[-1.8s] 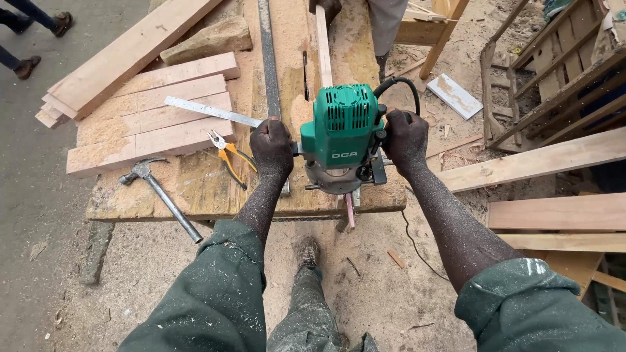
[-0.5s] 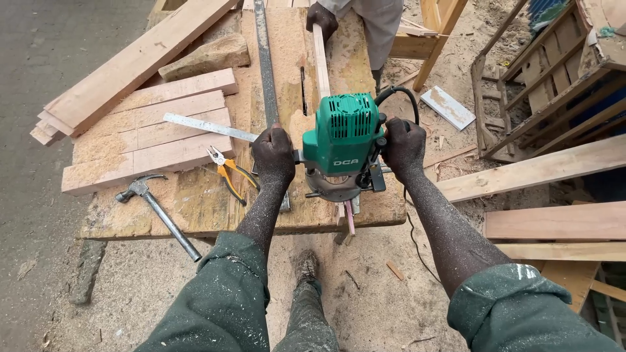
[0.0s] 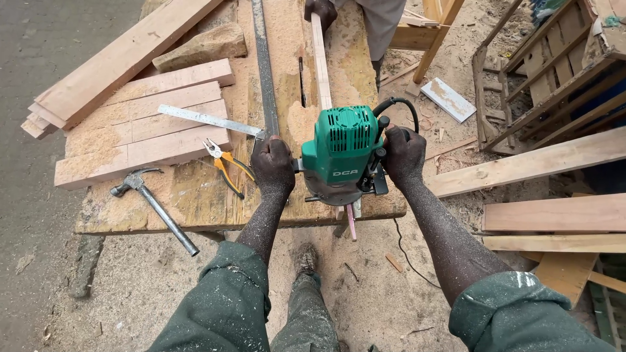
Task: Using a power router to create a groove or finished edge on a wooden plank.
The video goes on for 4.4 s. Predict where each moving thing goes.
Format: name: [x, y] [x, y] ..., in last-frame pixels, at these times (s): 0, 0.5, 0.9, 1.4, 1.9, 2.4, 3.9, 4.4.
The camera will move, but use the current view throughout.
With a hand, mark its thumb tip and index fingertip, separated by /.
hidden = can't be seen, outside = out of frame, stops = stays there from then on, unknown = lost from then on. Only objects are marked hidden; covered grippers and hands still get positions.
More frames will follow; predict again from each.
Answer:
green power router: [342, 154] [344, 127] [346, 111] [356, 137] [351, 148] [343, 108] [340, 81] [341, 90]
left hand: [271, 136]/[285, 154] [278, 105]/[291, 124] [280, 92]/[292, 109] [284, 118]/[298, 137] [283, 127]/[299, 144] [280, 86]/[293, 104] [276, 60]/[287, 80] [280, 67]/[292, 87]
right hand: [391, 126]/[387, 145] [386, 98]/[384, 117] [390, 83]/[385, 101] [404, 107]/[399, 128] [398, 116]/[394, 135] [389, 80]/[385, 98] [384, 54]/[381, 74] [378, 62]/[377, 83]

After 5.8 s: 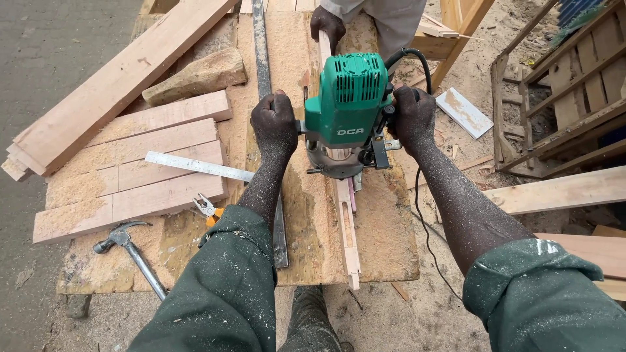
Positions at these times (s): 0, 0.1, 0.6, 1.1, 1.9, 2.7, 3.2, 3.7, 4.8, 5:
green power router: [348, 114] [347, 112] [348, 110] [347, 117] [348, 121] [347, 122] [347, 122] [350, 151] [345, 126] [342, 122]
left hand: [277, 93]/[287, 112] [277, 91]/[286, 111] [275, 90]/[285, 110] [280, 91]/[291, 111] [273, 101]/[284, 120] [275, 103]/[286, 119] [275, 103]/[286, 119] [275, 131]/[286, 148] [274, 106]/[284, 123] [273, 103]/[284, 118]
right hand: [396, 87]/[391, 109] [395, 85]/[390, 106] [393, 83]/[388, 104] [400, 91]/[395, 110] [398, 99]/[393, 119] [401, 96]/[397, 115] [400, 97]/[396, 115] [409, 118]/[405, 138] [401, 100]/[397, 117] [396, 95]/[393, 113]

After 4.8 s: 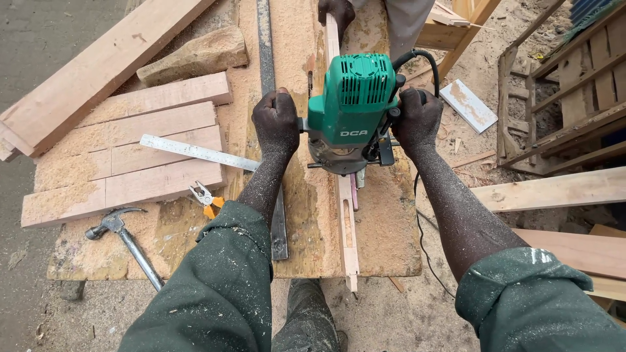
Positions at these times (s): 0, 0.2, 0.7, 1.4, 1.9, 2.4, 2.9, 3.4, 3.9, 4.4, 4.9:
green power router: [353, 113] [350, 109] [355, 140] [354, 126] [355, 124] [357, 149] [354, 126] [357, 155] [354, 144] [360, 147] [353, 122]
left hand: [279, 89]/[289, 108] [278, 86]/[288, 103] [277, 116]/[289, 134] [281, 102]/[292, 122] [275, 101]/[287, 119] [275, 125]/[286, 144] [281, 101]/[290, 119] [275, 127]/[287, 147] [278, 120]/[289, 138] [279, 123]/[290, 140] [282, 99]/[291, 117]
right hand: [414, 88]/[408, 106] [409, 82]/[405, 101] [418, 109]/[411, 130] [411, 101]/[407, 121] [414, 94]/[406, 117] [420, 116]/[413, 138] [408, 101]/[404, 120] [420, 123]/[413, 146] [413, 117]/[408, 136] [421, 117]/[416, 136] [412, 97]/[407, 115]

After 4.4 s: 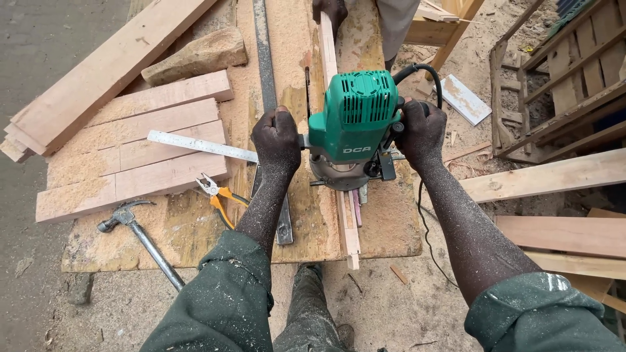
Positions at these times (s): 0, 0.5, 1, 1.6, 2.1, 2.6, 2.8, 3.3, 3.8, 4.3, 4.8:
green power router: [354, 130] [347, 108] [351, 115] [346, 114] [352, 116] [351, 113] [354, 125] [351, 138] [351, 129] [344, 105] [351, 137]
left hand: [278, 109]/[289, 126] [279, 87]/[289, 105] [278, 94]/[289, 111] [270, 97]/[283, 113] [277, 93]/[286, 111] [274, 94]/[284, 112] [274, 104]/[286, 123] [276, 113]/[288, 132] [278, 109]/[289, 128] [278, 85]/[288, 102] [275, 116]/[287, 133]
right hand: [411, 100]/[406, 119] [401, 83]/[398, 101] [403, 86]/[398, 107] [412, 132]/[404, 139] [404, 133]/[398, 142] [403, 78]/[397, 93] [405, 92]/[399, 108] [407, 106]/[400, 124] [402, 104]/[396, 115] [399, 78]/[391, 91] [407, 104]/[399, 116]

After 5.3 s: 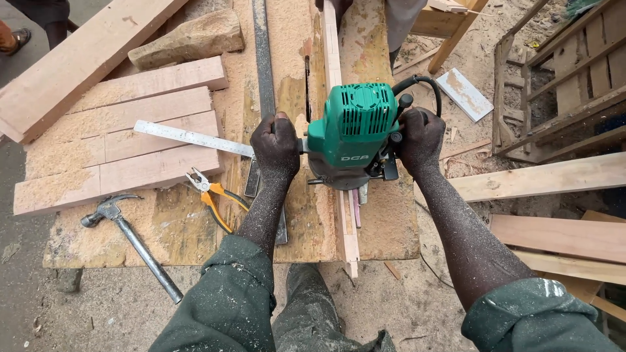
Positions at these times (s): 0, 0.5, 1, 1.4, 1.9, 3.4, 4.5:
green power router: [354, 137] [352, 108] [355, 118] [355, 148] [349, 100] [343, 13] [343, 26]
left hand: [278, 116]/[290, 135] [278, 81]/[287, 101] [274, 91]/[289, 109] [276, 122]/[288, 141] [276, 74]/[287, 95] outside/[288, 4] [278, 4]/[287, 23]
right hand: [410, 115]/[402, 125] [406, 76]/[398, 91] [415, 88]/[405, 104] [412, 115]/[404, 129] [402, 73]/[394, 87] outside/[386, 2] outside/[382, 9]

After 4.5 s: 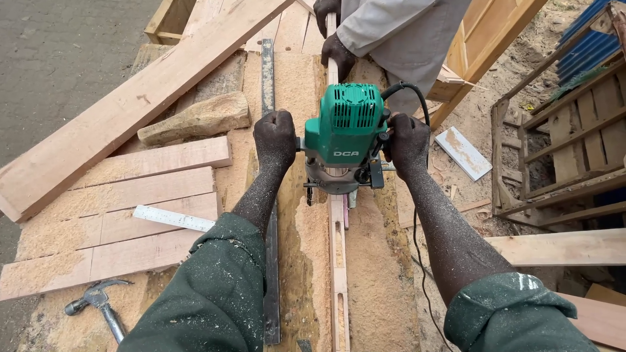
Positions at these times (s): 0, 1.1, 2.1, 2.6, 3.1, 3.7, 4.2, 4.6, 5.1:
green power router: [345, 138] [347, 140] [348, 182] [346, 183] [349, 177] [345, 162] [344, 156] [344, 149] [341, 140]
left hand: [284, 115]/[291, 128] [280, 117]/[289, 132] [277, 159]/[286, 172] [279, 155]/[290, 173] [274, 147]/[284, 166] [279, 134]/[287, 150] [279, 129]/[288, 145] [282, 122]/[292, 139] [281, 120]/[289, 137]
right hand: [394, 115]/[384, 126] [397, 121]/[389, 135] [403, 160]/[394, 171] [399, 155]/[390, 168] [403, 149]/[395, 165] [402, 136]/[391, 149] [402, 129]/[392, 139] [400, 124]/[391, 136] [392, 122]/[385, 132]

